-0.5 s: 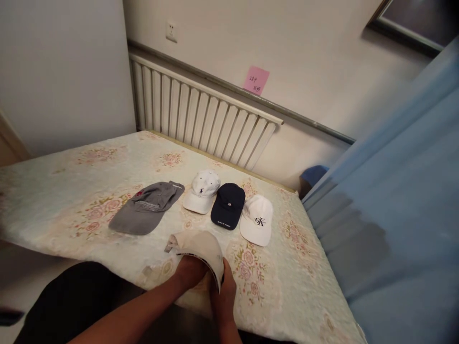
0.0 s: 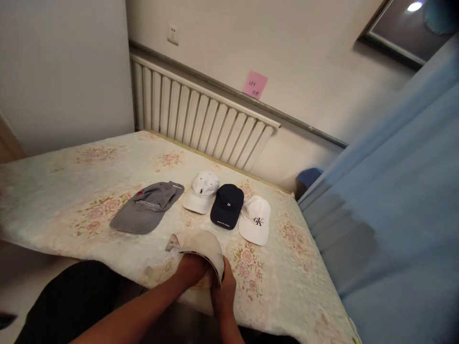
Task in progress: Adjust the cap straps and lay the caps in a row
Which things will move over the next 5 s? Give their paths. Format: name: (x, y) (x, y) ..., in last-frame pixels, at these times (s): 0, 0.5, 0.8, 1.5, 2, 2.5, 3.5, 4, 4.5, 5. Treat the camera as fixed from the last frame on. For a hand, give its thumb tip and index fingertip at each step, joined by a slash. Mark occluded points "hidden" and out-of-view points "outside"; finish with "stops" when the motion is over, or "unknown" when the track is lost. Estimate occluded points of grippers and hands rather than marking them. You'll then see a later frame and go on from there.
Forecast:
beige baseball cap: (200, 247) (201, 246) (201, 246) (201, 246) (201, 248) (198, 255) (199, 264) (203, 268) (205, 263) (205, 262)
left hand: (205, 261)/(214, 251) (205, 262)/(209, 255) (205, 262)/(208, 255) (204, 263)/(208, 256) (201, 268)/(207, 255) (180, 262)/(184, 255) (170, 265)/(171, 262) (174, 266)/(172, 267) (176, 253)/(175, 254) (173, 251)/(171, 254)
right hand: (215, 271)/(224, 256) (215, 271)/(224, 256) (215, 270)/(223, 255) (216, 271)/(224, 255) (218, 269)/(225, 256) (221, 267)/(225, 254) (229, 258)/(228, 251) (234, 254)/(233, 248) (233, 250)/(232, 247) (234, 252)/(232, 252)

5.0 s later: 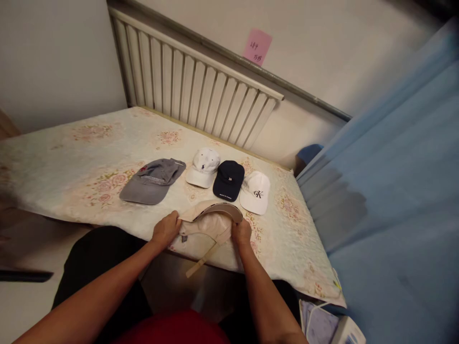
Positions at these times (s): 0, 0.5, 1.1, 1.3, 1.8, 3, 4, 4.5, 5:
beige baseball cap: (209, 227) (211, 226) (212, 221) (212, 220) (209, 215) stops
left hand: (179, 219)/(178, 221) (185, 221)/(182, 222) (184, 214)/(184, 217) (193, 214)/(192, 210) (192, 205)/(190, 210) stops
right hand: (235, 219)/(233, 219) (231, 226)/(233, 219) (233, 212)/(231, 216) (232, 211)/(231, 215) (229, 224)/(228, 213) (189, 237)/(191, 220) (201, 255)/(198, 250) (198, 256)/(199, 258) (192, 249)/(194, 250)

